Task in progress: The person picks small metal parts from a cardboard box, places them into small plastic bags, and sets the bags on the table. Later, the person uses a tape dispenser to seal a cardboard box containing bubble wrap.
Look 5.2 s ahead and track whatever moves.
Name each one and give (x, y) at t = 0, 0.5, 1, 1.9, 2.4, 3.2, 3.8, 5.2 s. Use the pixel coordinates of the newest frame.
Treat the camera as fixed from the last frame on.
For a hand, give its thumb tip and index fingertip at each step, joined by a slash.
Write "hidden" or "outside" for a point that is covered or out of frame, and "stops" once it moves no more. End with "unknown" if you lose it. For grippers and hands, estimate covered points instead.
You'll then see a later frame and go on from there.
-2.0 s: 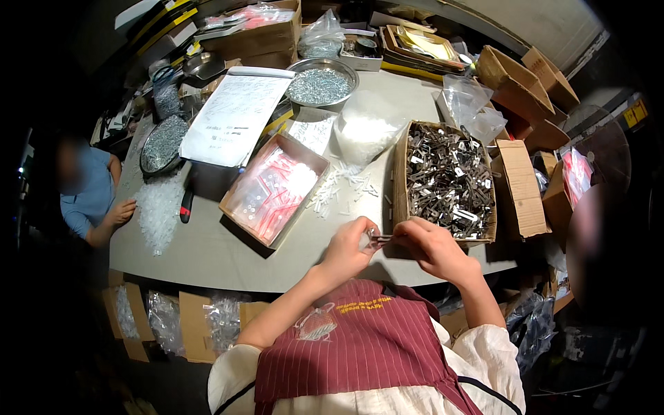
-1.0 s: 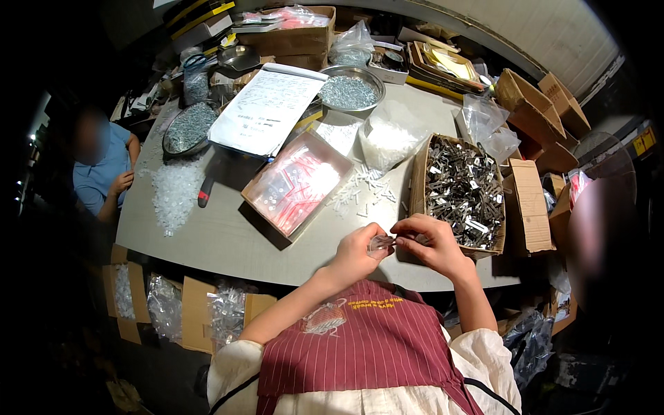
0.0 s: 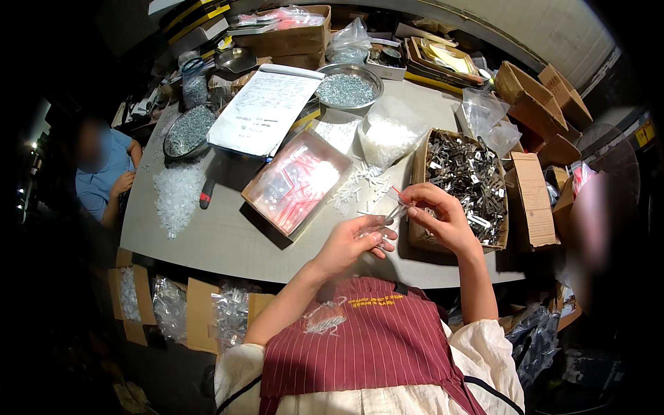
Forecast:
small clear zip bag: (387, 221) (382, 218) (334, 239) (224, 304) hidden hidden hidden hidden
small clear zip bag: hidden hidden hidden (296, 187) (322, 235) (342, 258) (342, 249) (366, 246)
left hand: (383, 238)/(391, 223) (371, 218)/(377, 208) (326, 232)/(323, 231) (231, 284)/(231, 280) (303, 239)/(309, 229) (347, 259)/(339, 251) (353, 255)/(347, 240) (369, 249)/(374, 234)
right hand: (411, 211)/(407, 201) (397, 219)/(400, 212) (337, 239)/(340, 230) (298, 193)/(299, 189) (319, 219)/(322, 227) (369, 266)/(352, 247) (362, 212)/(372, 206) (382, 261)/(366, 246)

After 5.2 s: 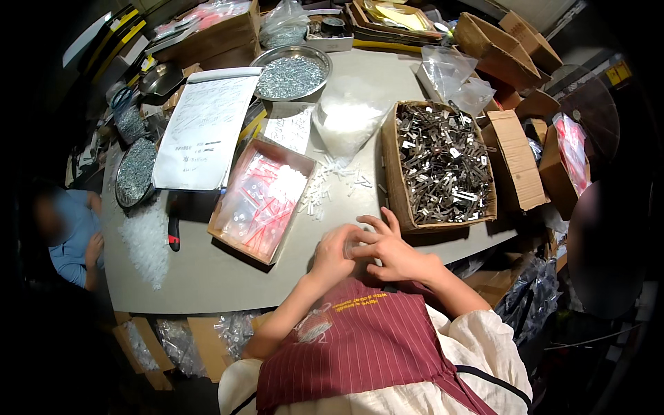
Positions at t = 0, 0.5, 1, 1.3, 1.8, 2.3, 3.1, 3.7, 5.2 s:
small clear zip bag: (353, 249) (345, 245) (340, 245) (361, 235) (358, 246) (356, 241) (294, 265) (246, 292) hidden
small metal brackets: hidden hidden (463, 172) (442, 196) (367, 247) (360, 244) hidden hidden hidden
left hand: (356, 250)/(357, 233) (358, 244)/(350, 236) (355, 242)/(345, 235) (372, 233)/(364, 225) (376, 251)/(378, 234) (345, 241)/(358, 230) (281, 258)/(281, 259) (224, 287)/(229, 288) (311, 276)/(306, 280)
right hand: (373, 263)/(352, 251) (451, 182)/(448, 172) (468, 183)/(464, 173) (454, 199)/(457, 191) (384, 250)/(367, 238) (373, 216)/(370, 215) (295, 264)/(295, 254) (250, 272)/(255, 270) (367, 185)/(369, 172)

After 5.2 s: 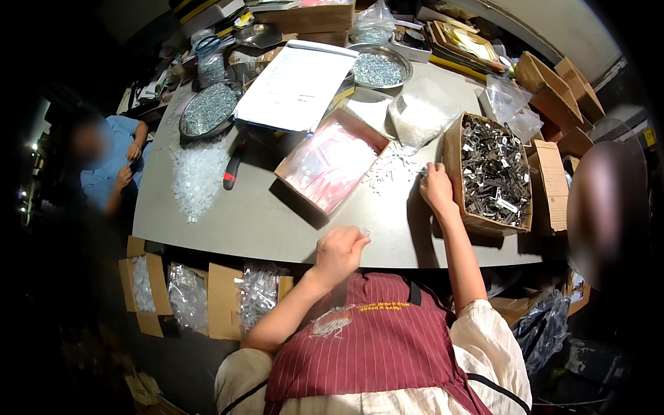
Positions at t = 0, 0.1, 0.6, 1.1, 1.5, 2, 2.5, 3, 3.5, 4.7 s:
small clear zip bag: (363, 236) (372, 238) (382, 236) (396, 230) (407, 242) (401, 226) (398, 227) (397, 229) (400, 228) (429, 223)
small metal brackets: hidden hidden hidden hidden hidden hidden (497, 193) (504, 197) (494, 192) (483, 194)
white plastic wall plugs: (423, 172) (421, 172) (413, 191) (406, 222) hidden hidden hidden hidden hidden hidden
left hand: (364, 239)/(358, 242) (371, 240)/(363, 244) (381, 237)/(373, 235) (394, 235)/(398, 218) (398, 232)/(407, 215) (409, 232)/(407, 219) (407, 232)/(405, 219) (406, 231)/(404, 219) (407, 231)/(407, 219) (440, 228)/(437, 218)
right hand: (423, 180)/(426, 169) (422, 179)/(425, 172) (414, 201)/(413, 193) (426, 230)/(415, 221) (417, 261)/(403, 239) (473, 207)/(478, 199) (496, 192)/(495, 189) (507, 201)/(508, 190) (495, 210)/(490, 205) (486, 204)/(487, 199)

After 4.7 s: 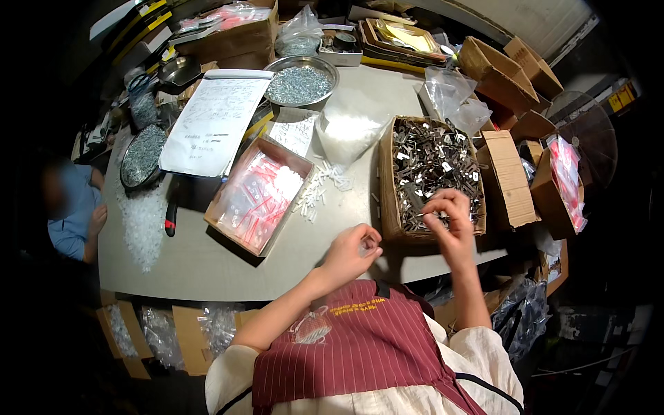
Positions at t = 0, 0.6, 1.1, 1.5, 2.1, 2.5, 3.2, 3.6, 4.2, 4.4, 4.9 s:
small clear zip bag: (366, 246) (362, 240) (353, 236) (310, 249) hidden hidden hidden hidden hidden hidden hidden
small clear zip bag: hidden hidden hidden hidden (267, 183) (283, 214) (310, 250) (314, 249) (320, 248) (332, 253) (341, 246)
small metal brackets: (419, 210) (367, 236) (356, 243) hidden hidden hidden hidden hidden hidden hidden hidden
white plastic wall plugs: hidden hidden hidden hidden hidden hidden (351, 184) (326, 198) (320, 244) hidden hidden
left hand: (378, 249)/(374, 239) (372, 245)/(372, 224) (347, 226)/(345, 220) (301, 239)/(298, 236) (199, 302)/(202, 302) (258, 234)/(257, 219) (311, 250)/(307, 250) (317, 251)/(305, 249) (317, 253)/(317, 236) (327, 254)/(329, 234) (346, 248)/(342, 240)
right hand: (424, 220)/(425, 215) (383, 245)/(379, 236) (371, 232)/(367, 219) (317, 242)/(316, 236) (259, 211)/(264, 197) (294, 201)/(290, 212) (358, 204)/(358, 184) (333, 211)/(327, 201) (334, 245)/(323, 234) (353, 262)/(334, 248) (413, 210)/(411, 195)

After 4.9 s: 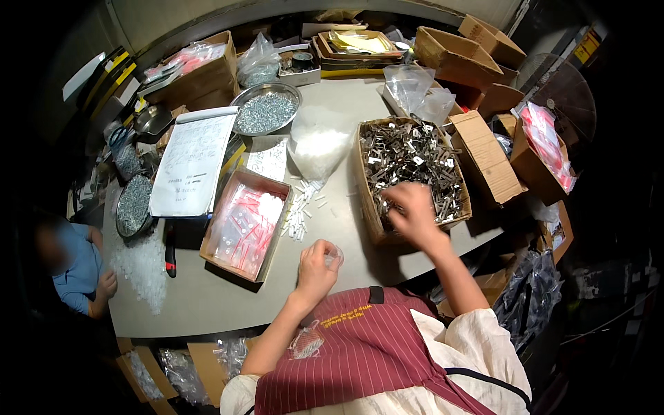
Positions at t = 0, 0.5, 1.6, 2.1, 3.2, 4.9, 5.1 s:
small clear zip bag: (332, 258) (335, 257) (340, 258) (337, 259) (343, 250) (263, 337) (232, 361)
small metal brackets: hidden (435, 168) (433, 190) (434, 188) (391, 206) hidden (236, 363)
left hand: (337, 259)/(331, 253) (343, 255)/(336, 250) (348, 256)/(342, 252) (345, 257)/(339, 252) (356, 250)/(351, 239) (247, 340)/(249, 342) (225, 366)/(228, 367)
right hand: (393, 209)/(388, 196) (431, 170)/(435, 169) (432, 188)/(434, 189) (432, 184)/(430, 183) (406, 203)/(410, 194) (263, 329)/(257, 327) (261, 328)/(257, 328)

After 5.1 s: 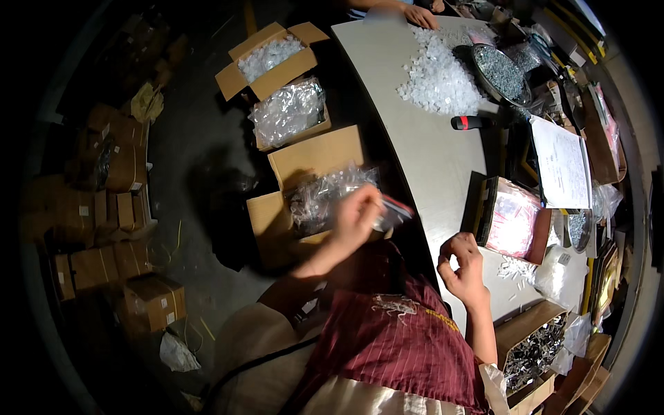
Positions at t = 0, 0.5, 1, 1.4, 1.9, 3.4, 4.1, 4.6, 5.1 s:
orange tape dispenser: hidden hidden hidden hidden hidden outside (507, 413) outside outside
left hand: (379, 203)/(378, 205) (372, 211)/(379, 189) (341, 239)/(341, 213) (344, 239)/(346, 209) (427, 251)/(434, 253) unknown
right hand: (444, 258)/(445, 253) (429, 254)/(429, 244) (439, 278)/(439, 264) (427, 275)/(434, 254) (460, 299)/(463, 296) (466, 414)/(467, 411) (504, 414)/(505, 413) outside outside

